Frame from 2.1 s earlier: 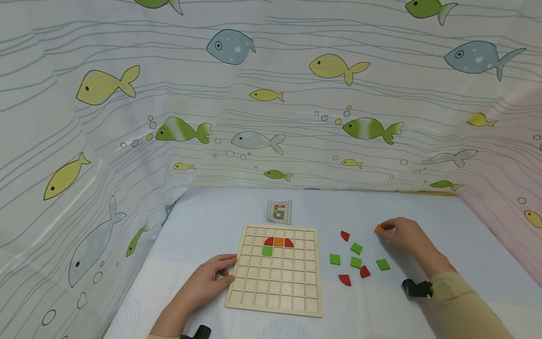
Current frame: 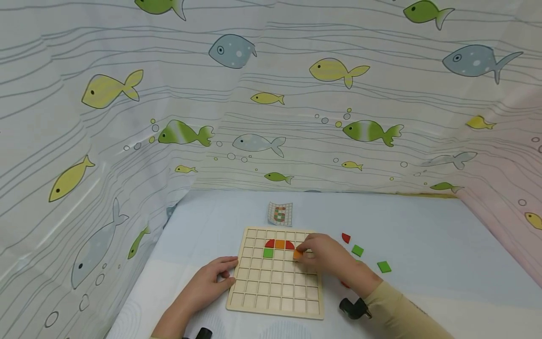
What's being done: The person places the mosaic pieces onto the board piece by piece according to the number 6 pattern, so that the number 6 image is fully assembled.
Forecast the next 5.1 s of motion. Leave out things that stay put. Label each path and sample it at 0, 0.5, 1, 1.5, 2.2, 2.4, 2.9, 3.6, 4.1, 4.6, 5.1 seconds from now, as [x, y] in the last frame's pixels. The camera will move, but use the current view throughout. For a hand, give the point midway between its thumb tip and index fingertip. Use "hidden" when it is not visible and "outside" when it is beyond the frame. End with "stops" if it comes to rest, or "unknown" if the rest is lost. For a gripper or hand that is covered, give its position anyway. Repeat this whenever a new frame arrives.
orange square tile: [298, 255] [281, 258] [269, 264] stops
right hand: [293, 258] [276, 262] [264, 268] [261, 271] [266, 267] [272, 265] [288, 263] [312, 258] [327, 262] [331, 264] [326, 262]

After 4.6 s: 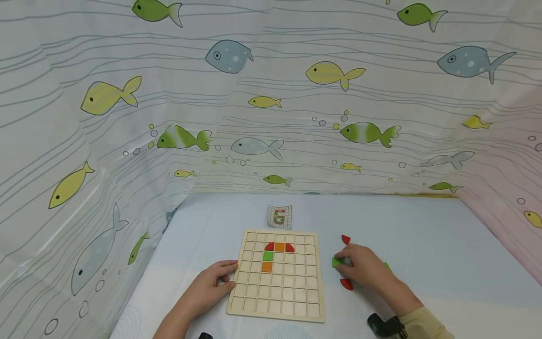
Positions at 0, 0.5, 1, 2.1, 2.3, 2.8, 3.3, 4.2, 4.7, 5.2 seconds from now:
green square tile: [336, 262] [331, 260] [320, 260] [290, 266] [285, 267] [280, 267] stops
right hand: [331, 266] [326, 263] [315, 264] [283, 270] [278, 271] [273, 271] [270, 272] [288, 267] [304, 268] [325, 268]

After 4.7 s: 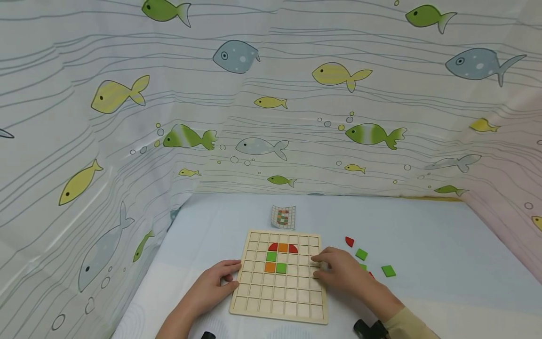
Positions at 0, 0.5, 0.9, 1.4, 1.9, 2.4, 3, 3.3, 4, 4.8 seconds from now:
red quarter-circle tile: [371, 275] [371, 276] [371, 277] [370, 278] [366, 280] [363, 283] [362, 286] [363, 287] [363, 285] [341, 273]
right hand: [308, 269] [329, 270] [347, 274] [363, 280] [361, 284] [360, 290] [354, 289] [354, 291] [354, 291] [334, 277]

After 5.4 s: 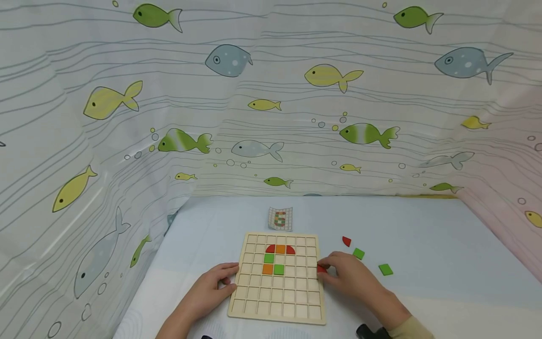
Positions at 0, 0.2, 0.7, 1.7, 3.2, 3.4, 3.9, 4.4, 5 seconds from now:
red quarter-circle tile: [321, 269] [316, 269] [304, 267] [289, 269] stops
right hand: [314, 274] [309, 273] [297, 271] [280, 276] [319, 270] [326, 269] [346, 268] [353, 271] [353, 274]

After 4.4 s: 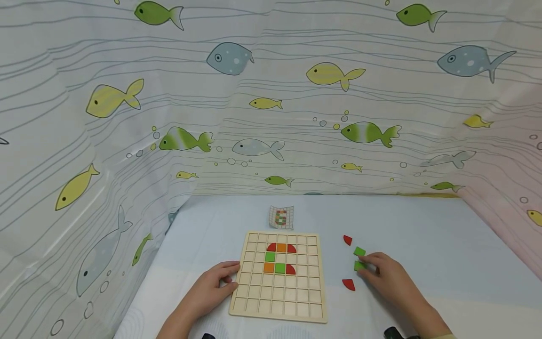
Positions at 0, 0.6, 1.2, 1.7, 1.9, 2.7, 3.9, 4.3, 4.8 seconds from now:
green square tile: [359, 266] [358, 268] [355, 267] [344, 267] [337, 269] [310, 275] [292, 280] stops
right hand: [354, 270] [354, 273] [350, 271] [339, 272] [332, 273] [304, 280] [286, 284] stops

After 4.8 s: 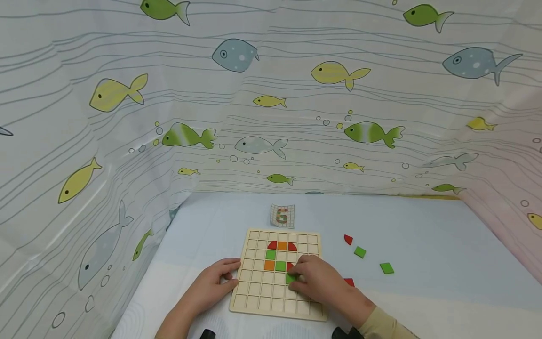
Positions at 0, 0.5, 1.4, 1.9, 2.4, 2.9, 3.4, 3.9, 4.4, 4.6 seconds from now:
right hand: [283, 284] [290, 281] [326, 275] [338, 278] [342, 283] [342, 288] stops

